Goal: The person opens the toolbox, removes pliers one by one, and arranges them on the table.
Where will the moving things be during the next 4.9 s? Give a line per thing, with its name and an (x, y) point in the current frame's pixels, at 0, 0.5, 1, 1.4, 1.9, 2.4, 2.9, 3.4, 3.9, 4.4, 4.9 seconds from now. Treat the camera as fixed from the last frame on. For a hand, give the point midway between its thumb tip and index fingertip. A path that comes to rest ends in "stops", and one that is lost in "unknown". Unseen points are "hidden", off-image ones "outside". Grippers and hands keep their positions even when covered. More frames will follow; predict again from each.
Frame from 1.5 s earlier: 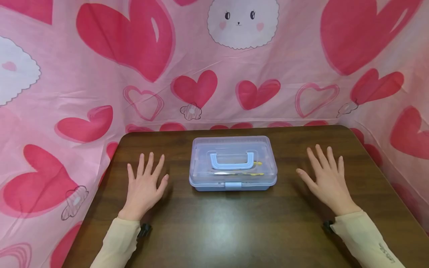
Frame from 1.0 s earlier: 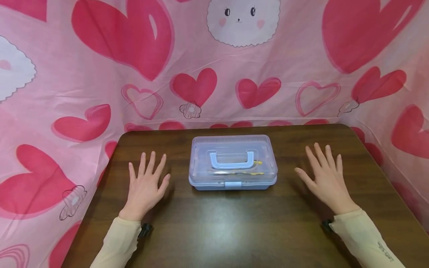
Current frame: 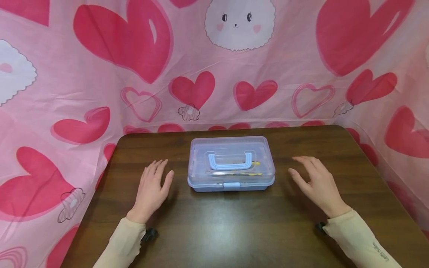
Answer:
left hand: (169, 168) (182, 166) (187, 165) (187, 170) stops
right hand: (294, 167) (265, 189) (246, 196) (239, 197) (237, 190) (235, 190) (236, 190) (236, 192) (236, 194) (236, 198) (238, 202)

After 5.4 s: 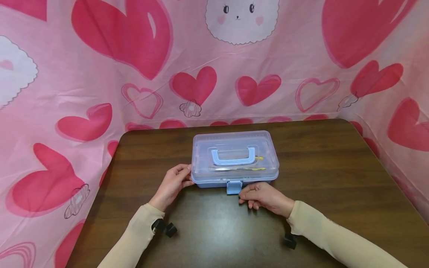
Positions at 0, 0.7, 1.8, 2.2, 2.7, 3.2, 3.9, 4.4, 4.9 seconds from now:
left hand: (191, 169) (190, 170) (194, 174) (192, 175) (188, 164) (187, 151) (185, 126) (186, 120) (191, 127)
right hand: (240, 200) (254, 196) (276, 169) (278, 170) (282, 160) (283, 146) (286, 123) (281, 122) (274, 120)

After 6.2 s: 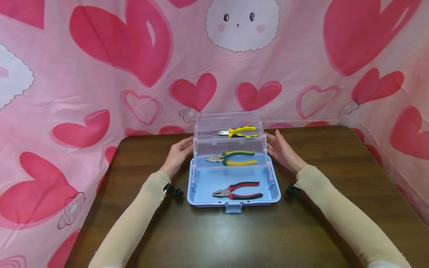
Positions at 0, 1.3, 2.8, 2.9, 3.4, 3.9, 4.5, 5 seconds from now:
yellow and black needle-nose pliers: (233, 132) (233, 132) (233, 133) (233, 133) (233, 131) (232, 128) (244, 127) (262, 130)
left hand: (193, 141) (191, 174) stops
right hand: (271, 130) (268, 128) (233, 135) (233, 135) (234, 135) (234, 130) (246, 130) (264, 134)

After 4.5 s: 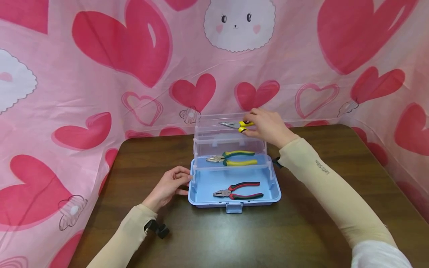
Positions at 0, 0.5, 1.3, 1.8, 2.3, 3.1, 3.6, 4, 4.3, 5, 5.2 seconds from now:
yellow and black needle-nose pliers: (244, 127) (261, 129) (295, 145) (316, 153) (330, 159) (346, 167) stops
right hand: (245, 129) (263, 133) (298, 148) (317, 158) (333, 163) (349, 168) (350, 169) (351, 169) (350, 166) (320, 155) (309, 153)

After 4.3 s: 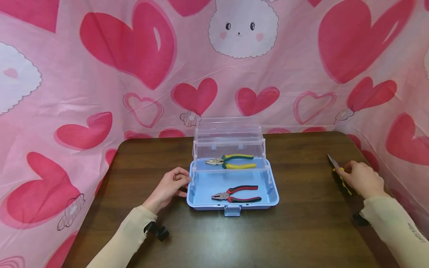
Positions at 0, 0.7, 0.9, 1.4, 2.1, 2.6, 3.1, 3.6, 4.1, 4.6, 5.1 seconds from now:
green and yellow pliers: (229, 162) (229, 162) (229, 162) (229, 162) (229, 162) (229, 162) (228, 162) (229, 161) (231, 159) (234, 159) (242, 156)
right hand: (345, 171) (317, 160) (307, 158) (285, 159) (252, 157) (235, 161) (231, 164) (230, 165) (231, 163) (233, 162) (243, 159)

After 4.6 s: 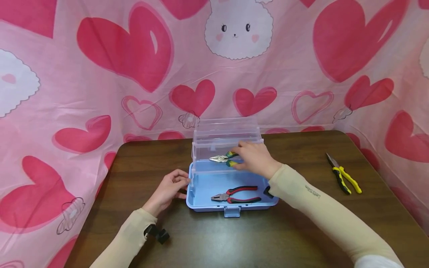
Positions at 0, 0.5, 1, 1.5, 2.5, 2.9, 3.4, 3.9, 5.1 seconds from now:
green and yellow pliers: (233, 159) (241, 157) (260, 156) (286, 158) (313, 171) (316, 172) (317, 172) (318, 173) hidden
right hand: (232, 162) (241, 159) (263, 158) (288, 162) (317, 174) (320, 176) (321, 176) (322, 177) (288, 170)

